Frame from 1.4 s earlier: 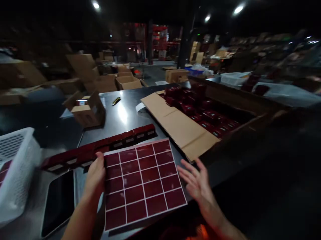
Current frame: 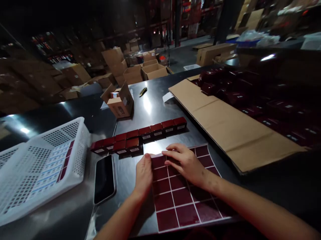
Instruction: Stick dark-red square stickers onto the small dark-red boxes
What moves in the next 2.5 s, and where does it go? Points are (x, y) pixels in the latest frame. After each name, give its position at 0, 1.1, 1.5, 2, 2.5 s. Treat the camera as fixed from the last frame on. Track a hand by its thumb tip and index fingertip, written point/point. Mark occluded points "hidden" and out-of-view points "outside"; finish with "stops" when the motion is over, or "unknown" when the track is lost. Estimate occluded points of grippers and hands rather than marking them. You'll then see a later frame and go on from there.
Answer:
sheet of dark-red stickers: (185, 188) (188, 182) (190, 181) (190, 181) (186, 184)
dark-red square sticker: (159, 162) (161, 161) (163, 160) (163, 161) (165, 155)
left hand: (151, 152)/(157, 159) (157, 156)/(151, 162) (157, 158)/(151, 164) (156, 159)/(151, 165) (154, 153)/(156, 158)
right hand: (166, 160)/(161, 153) (168, 157)/(168, 154) (171, 157)/(170, 161) (171, 157)/(168, 157) (168, 159)/(167, 161)

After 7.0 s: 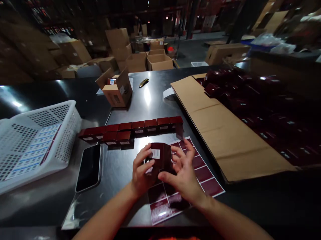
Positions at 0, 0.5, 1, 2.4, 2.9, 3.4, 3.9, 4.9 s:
small dark-red box: (160, 159) (163, 164) (159, 162) (161, 166) (162, 167) (139, 144) (143, 144) (146, 146)
dark-red square sticker: (180, 132) (177, 146) (174, 161) (163, 166) (163, 167) (135, 141) (139, 140) (142, 141)
left hand: (160, 168)/(154, 162) (162, 170)/(160, 152) (160, 164)/(157, 153) (165, 169)/(162, 156) (164, 170)/(162, 157) (144, 147)/(135, 140) (144, 142)/(140, 140) (147, 144)/(142, 141)
right hand: (159, 172)/(179, 139) (170, 176)/(168, 147) (178, 154)/(177, 154) (169, 158)/(170, 161) (169, 158)/(170, 159) (161, 157)/(162, 148) (164, 152)/(162, 146) (162, 154)/(162, 149)

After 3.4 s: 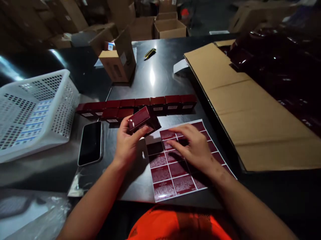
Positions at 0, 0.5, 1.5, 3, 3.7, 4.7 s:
small dark-red box: (144, 122) (147, 123) (150, 127) (172, 143) stops
dark-red square sticker: (139, 119) (144, 119) (147, 121) hidden hidden hidden
dark-red square sticker: (167, 134) (167, 134) (168, 133) (173, 145) stops
left hand: (150, 127)/(139, 118) (150, 121)/(144, 119) (153, 124)/(147, 120) (166, 149)/(168, 138) stops
right hand: (169, 139)/(171, 129) (171, 134)/(169, 127) (169, 136)/(168, 131) (191, 150)/(212, 131) (183, 142)/(186, 142) (182, 139)/(184, 140)

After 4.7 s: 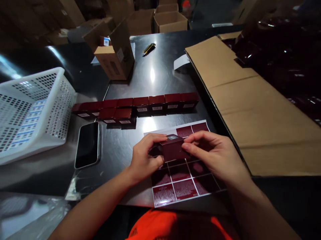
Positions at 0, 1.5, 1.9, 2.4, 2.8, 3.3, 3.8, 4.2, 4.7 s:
sheet of dark-red stickers: (185, 165) (185, 165) (185, 165) (185, 165) (185, 165) (185, 165) (182, 160) (178, 162) (173, 180)
small dark-red box: (172, 148) (153, 117) (138, 114) (136, 114) (135, 114) (139, 115) stops
dark-red square sticker: (185, 131) (185, 131) (185, 131) (185, 131) (185, 131) (185, 131) (183, 131) (182, 132) (176, 145)
left hand: (165, 151)/(166, 140) (159, 143)/(154, 136) (178, 166)/(169, 159) (122, 124)/(123, 124) (120, 123)/(120, 123) (127, 124)/(120, 125) (152, 129)/(152, 123) (143, 122)/(141, 121) (168, 148)/(165, 144)
right hand: (182, 143)/(184, 144) (158, 123)/(158, 108) (144, 117)/(143, 105) (136, 119)/(138, 106) (134, 119)/(136, 107) (177, 144)/(176, 136) (187, 139)/(191, 125) (188, 142)/(192, 125) (182, 149)/(181, 139)

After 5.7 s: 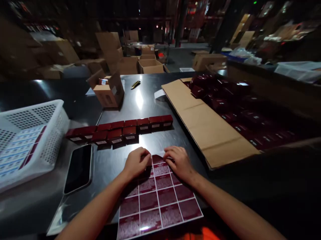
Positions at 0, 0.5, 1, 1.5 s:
sheet of dark-red stickers: (157, 191) (155, 186) (154, 183) (151, 186)
small dark-red box: hidden hidden (253, 128) (165, 140)
dark-red square sticker: (158, 160) (212, 130) (280, 93) (175, 117)
left hand: (149, 155)/(150, 157) (145, 153)/(149, 150) (152, 163)/(157, 154) (153, 160)/(145, 141)
right hand: (166, 157)/(165, 159) (179, 161)/(173, 159) (242, 124)/(281, 101) (170, 140)/(182, 121)

